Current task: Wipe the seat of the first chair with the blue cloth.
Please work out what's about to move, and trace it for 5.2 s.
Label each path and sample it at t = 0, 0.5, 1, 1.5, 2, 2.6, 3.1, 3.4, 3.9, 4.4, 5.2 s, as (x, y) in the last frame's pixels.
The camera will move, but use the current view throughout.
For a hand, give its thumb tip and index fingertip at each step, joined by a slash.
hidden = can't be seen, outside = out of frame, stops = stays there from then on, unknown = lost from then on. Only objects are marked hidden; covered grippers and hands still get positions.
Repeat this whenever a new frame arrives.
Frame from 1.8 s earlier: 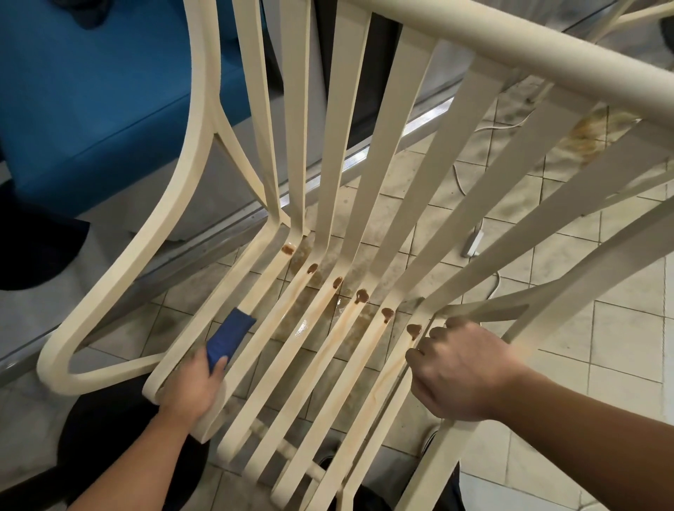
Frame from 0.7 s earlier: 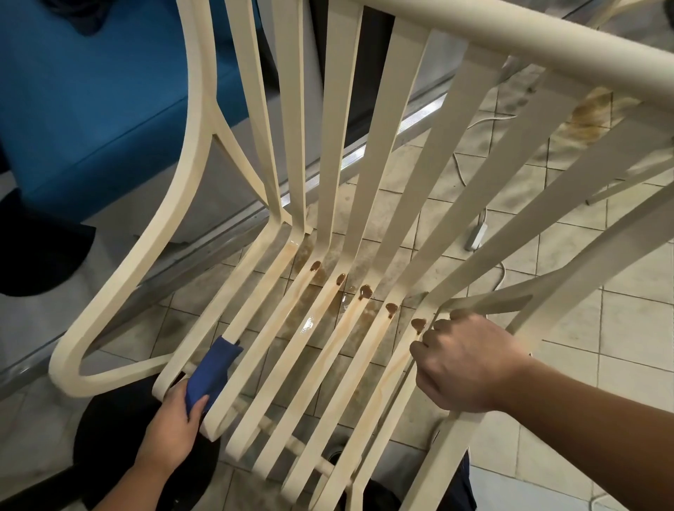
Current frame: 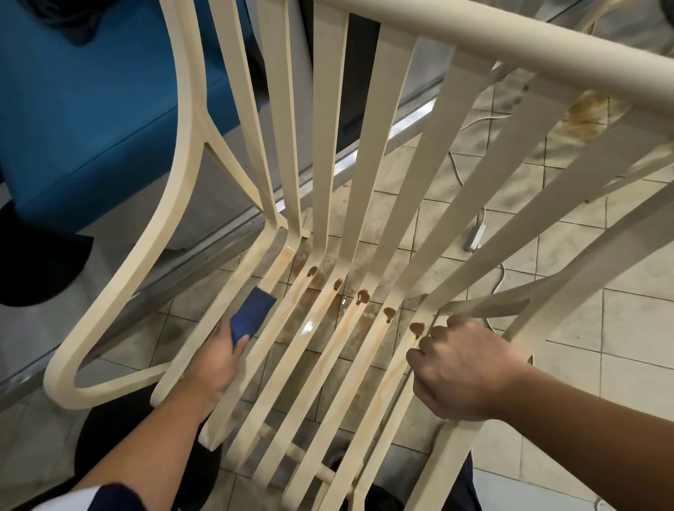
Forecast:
blue cloth: (251, 316) (288, 261) (224, 359) (257, 309) (293, 257) (241, 335) (243, 332) (251, 315) (243, 314) (237, 356) (236, 386)
left hand: (246, 330)/(239, 327) (280, 280)/(272, 278) (213, 389)/(199, 372) (236, 347)/(239, 303) (274, 296)/(279, 251) (233, 363)/(230, 342) (239, 344)/(230, 333) (243, 321)/(241, 321) (232, 325)/(236, 322) (262, 368)/(257, 372) (255, 393)/(225, 386)

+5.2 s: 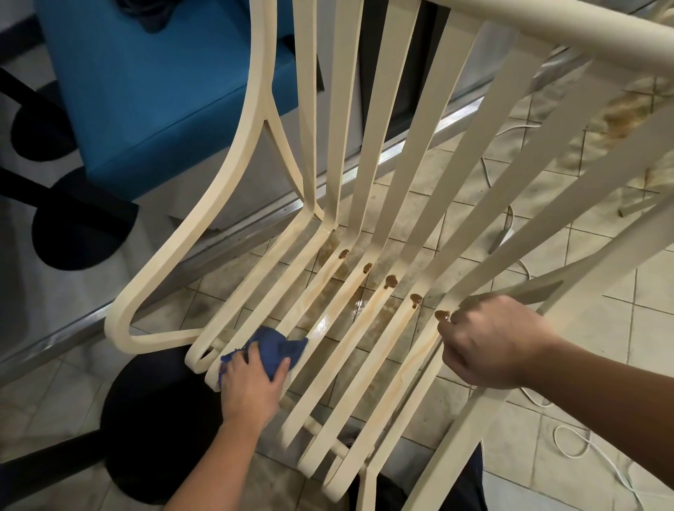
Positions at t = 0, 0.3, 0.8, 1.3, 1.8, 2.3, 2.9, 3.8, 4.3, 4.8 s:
blue cloth: (265, 353) (260, 373) (275, 347) (257, 370) (291, 319) (299, 314) (285, 328) (311, 296) (276, 343) (321, 281)
left hand: (282, 360)/(254, 353) (261, 367)/(245, 376) (278, 353)/(265, 333) (256, 388)/(236, 360) (296, 329)/(281, 323) (294, 338)/(278, 318) (283, 352)/(282, 320) (305, 323)/(303, 293) (276, 365)/(271, 332) (321, 300)/(318, 267)

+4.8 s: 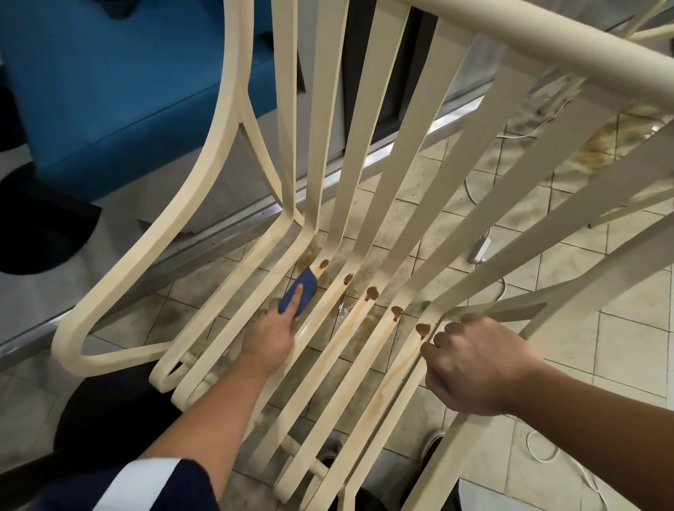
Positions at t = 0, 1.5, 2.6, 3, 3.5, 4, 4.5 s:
blue cloth: (299, 293) (318, 268) (291, 302) (319, 266) (295, 298) (301, 290) (326, 259)
left hand: (299, 313)/(296, 278) (316, 292)/(314, 257) (294, 316)/(291, 288) (324, 283)/(318, 259) (303, 328)/(299, 311) (296, 314)/(296, 283) (320, 287)/(322, 251)

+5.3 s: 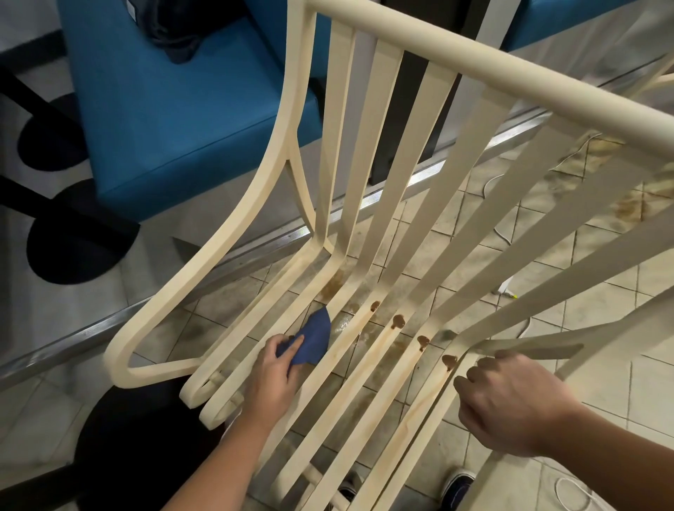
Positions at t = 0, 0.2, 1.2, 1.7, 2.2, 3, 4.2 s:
blue cloth: (309, 338) (306, 334) (299, 336) (301, 349) (242, 342) (265, 439) (347, 343)
left hand: (298, 363)/(300, 336) (289, 342)/(293, 337) (278, 342)/(296, 321) (279, 326)/(317, 318) (263, 383)/(272, 367) (278, 468)/(259, 434) (344, 341)/(341, 352)

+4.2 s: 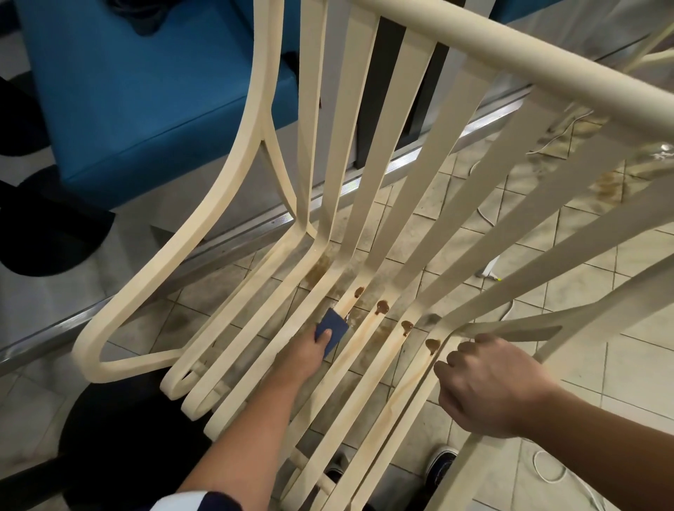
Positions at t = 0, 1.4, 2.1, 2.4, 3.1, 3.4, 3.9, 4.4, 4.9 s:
blue cloth: (331, 330) (319, 342) (361, 282) (349, 304) (337, 320) (359, 287) (360, 287) (306, 364) (332, 324)
left hand: (328, 328)/(325, 339) (313, 342)/(308, 355) (355, 285)/(349, 292) (345, 308)/(338, 322) (332, 321)/(322, 330) (358, 286)/(349, 304) (361, 292)/(358, 301) (305, 372)/(300, 375) (335, 326)/(320, 326)

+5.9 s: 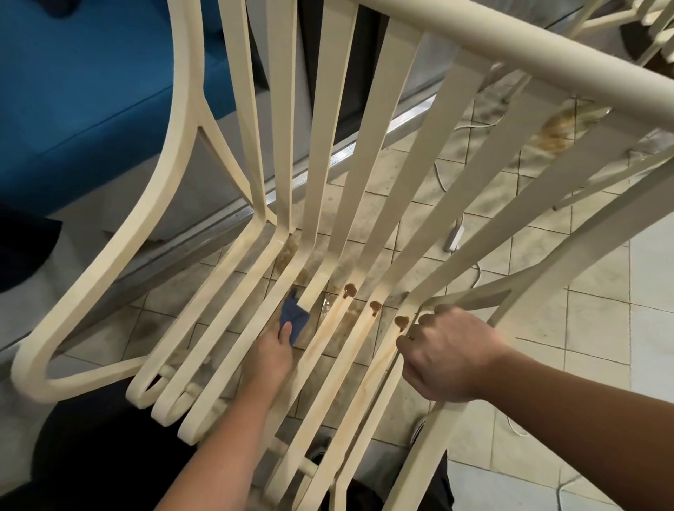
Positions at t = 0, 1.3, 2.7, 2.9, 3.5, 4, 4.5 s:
blue cloth: (293, 317) (326, 271) (250, 398) (249, 415) (260, 422) (278, 407) (279, 411)
left hand: (283, 325)/(285, 345) (321, 271)/(321, 286) (267, 403)/(265, 401) (289, 414)/(277, 405) (293, 429)/(261, 411) (291, 409)/(270, 380) (289, 417)/(255, 392)
right hand: (412, 355)/(436, 358) (407, 353)/(431, 356) (406, 355)/(434, 358) (407, 362)/(424, 356) (407, 362)/(422, 352) (402, 357)/(426, 354) (405, 356)/(428, 355)

